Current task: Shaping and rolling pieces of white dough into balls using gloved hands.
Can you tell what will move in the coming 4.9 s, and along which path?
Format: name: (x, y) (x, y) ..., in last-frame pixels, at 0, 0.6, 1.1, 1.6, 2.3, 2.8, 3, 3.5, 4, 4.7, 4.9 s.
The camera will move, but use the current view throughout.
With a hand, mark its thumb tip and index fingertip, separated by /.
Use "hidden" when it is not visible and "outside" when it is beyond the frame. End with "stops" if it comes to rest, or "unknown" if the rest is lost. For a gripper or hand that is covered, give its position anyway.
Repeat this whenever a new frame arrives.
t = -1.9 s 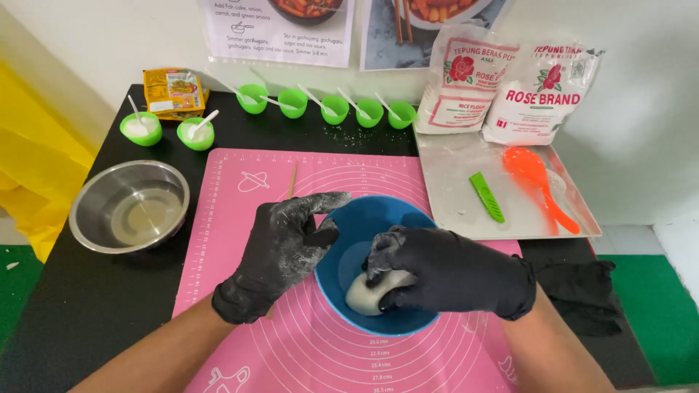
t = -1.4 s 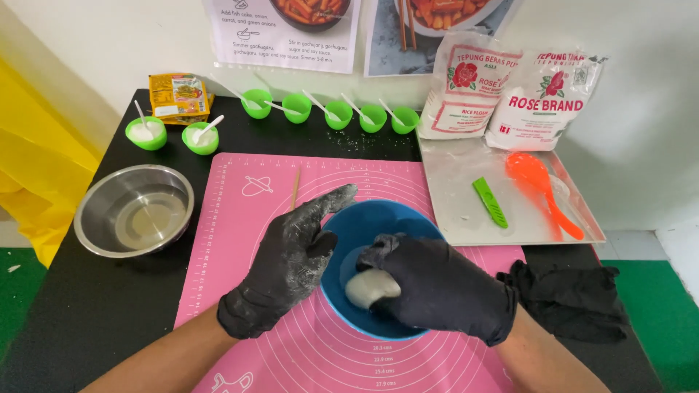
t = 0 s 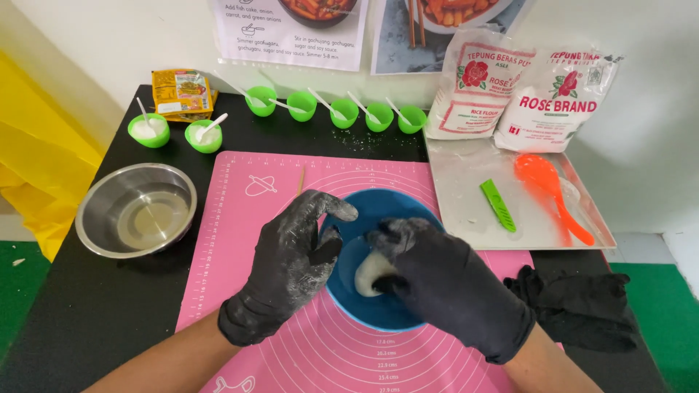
white dough lump: (375, 273) (364, 237) (363, 264) (372, 241) (374, 286) (360, 267) (372, 297) (369, 247) (360, 287) (384, 269) (379, 283)
blue plastic bowl: (384, 260) (385, 260) (388, 261) (386, 259) (392, 271) stops
left hand: (325, 232)/(347, 216) (328, 227)/(352, 204) (344, 224)/(353, 192) (342, 227)/(351, 190) (351, 228)/(354, 209) (350, 234)/(348, 208) (349, 231)/(349, 216) (349, 238)/(361, 197) stops
right hand: (387, 282)/(369, 240) (374, 263)/(357, 220) (369, 276)/(345, 259) (376, 249)/(377, 225) (389, 292)/(366, 267) (363, 291)/(361, 249) (370, 304)/(364, 258) (363, 276)/(368, 223) (376, 296)/(354, 274) (387, 288)/(378, 244) (396, 288)/(364, 265)

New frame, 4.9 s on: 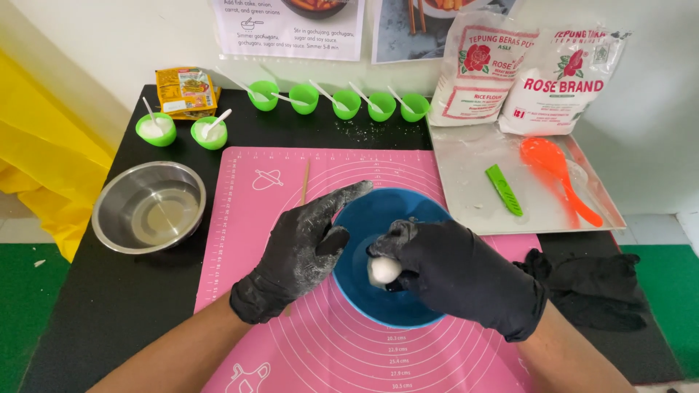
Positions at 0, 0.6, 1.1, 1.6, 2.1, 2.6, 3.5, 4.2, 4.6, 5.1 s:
white dough lump: (383, 271) (398, 277) (383, 243) (375, 243) (361, 263) (381, 251) (364, 250) (395, 240) (378, 252) (379, 253)
right hand: (400, 275)/(368, 253) (427, 285)/(394, 273) (387, 251)/(381, 218) (395, 252)/(363, 218) (379, 267)/(339, 261) (371, 248)/(383, 242) (363, 258)/(334, 240) (385, 245)/(385, 204) (370, 260)/(358, 239) (367, 264)/(365, 225)

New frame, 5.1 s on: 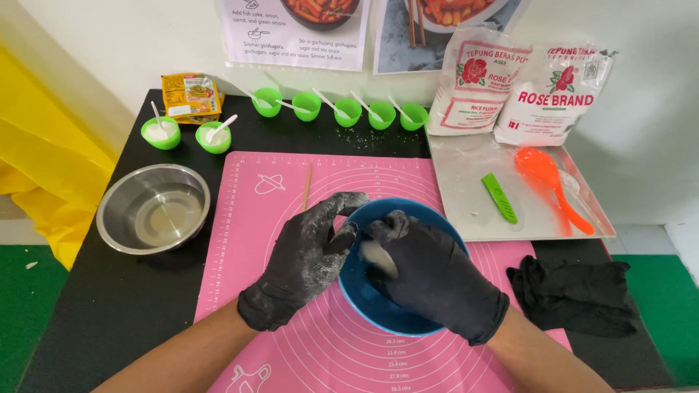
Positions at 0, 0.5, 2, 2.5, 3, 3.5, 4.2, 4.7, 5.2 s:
white dough lump: (379, 257) (374, 267) (387, 266) (376, 262) (368, 268) (371, 253) (391, 278) (376, 268) (375, 276)
right hand: (367, 267)/(365, 228) (380, 288)/(353, 241) (377, 293)/(374, 234) (378, 288)/(358, 235) (380, 274)/(346, 260) (358, 268)/(361, 224) (400, 284)/(378, 263) (378, 275)/(363, 244) (374, 294)/(349, 259)

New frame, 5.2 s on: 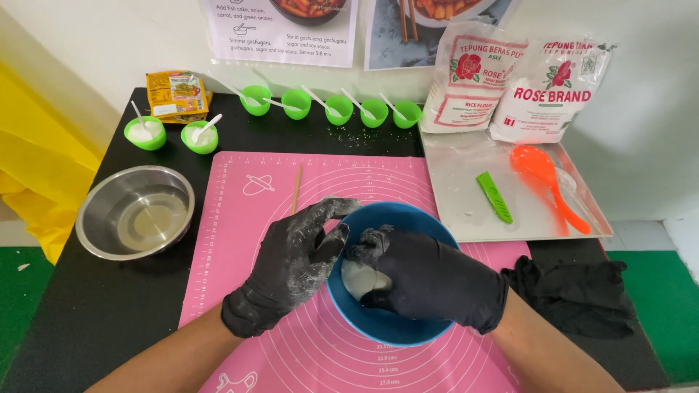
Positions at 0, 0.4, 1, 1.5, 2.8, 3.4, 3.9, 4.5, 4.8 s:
white dough lump: (364, 278) (377, 262) (361, 263) (358, 268) (368, 271) (382, 247) (376, 267) (389, 269) (383, 261)
right hand: (363, 297)/(337, 261) (379, 291)/(358, 244) (361, 272)/(352, 235) (357, 236)/(360, 257) (371, 284)/(361, 261) (383, 267)/(371, 228) (369, 269)/(368, 269) (393, 273)/(368, 238) (399, 284)/(366, 240)

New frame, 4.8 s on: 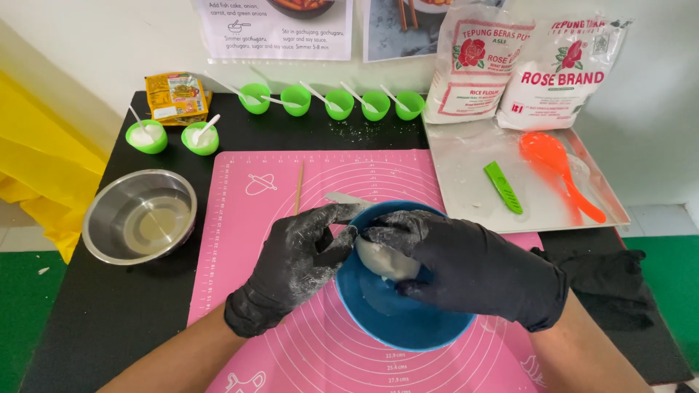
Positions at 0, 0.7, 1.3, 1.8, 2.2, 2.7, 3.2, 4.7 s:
white dough lump: (387, 258) (375, 274) (379, 263) (376, 267) (386, 265) (380, 270) (389, 251) (373, 282)
right hand: (403, 280)/(368, 237) (381, 276)/(359, 255) (386, 272)/(374, 233) (377, 287)/(362, 252) (372, 274)/(363, 231) (367, 287)/(360, 257) (374, 264)/(372, 224) (369, 264)/(356, 277)

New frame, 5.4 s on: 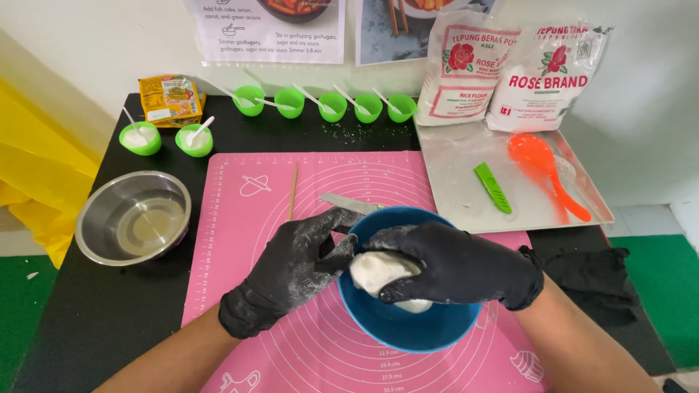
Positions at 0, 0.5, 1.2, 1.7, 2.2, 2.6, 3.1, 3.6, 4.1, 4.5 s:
white dough lump: (386, 276) (391, 262) (391, 262) (388, 255) (390, 262) (385, 265) (383, 290) (380, 275) (377, 272) (381, 283)
right hand: (382, 299)/(361, 254) (385, 258)/(378, 228) (380, 278)/(372, 235) (393, 274)/(372, 226) (410, 271)/(377, 248) (392, 297)/(369, 243) (373, 289)/(356, 279) (375, 287)/(356, 254) (370, 281)/(358, 260) (379, 291)/(369, 286)

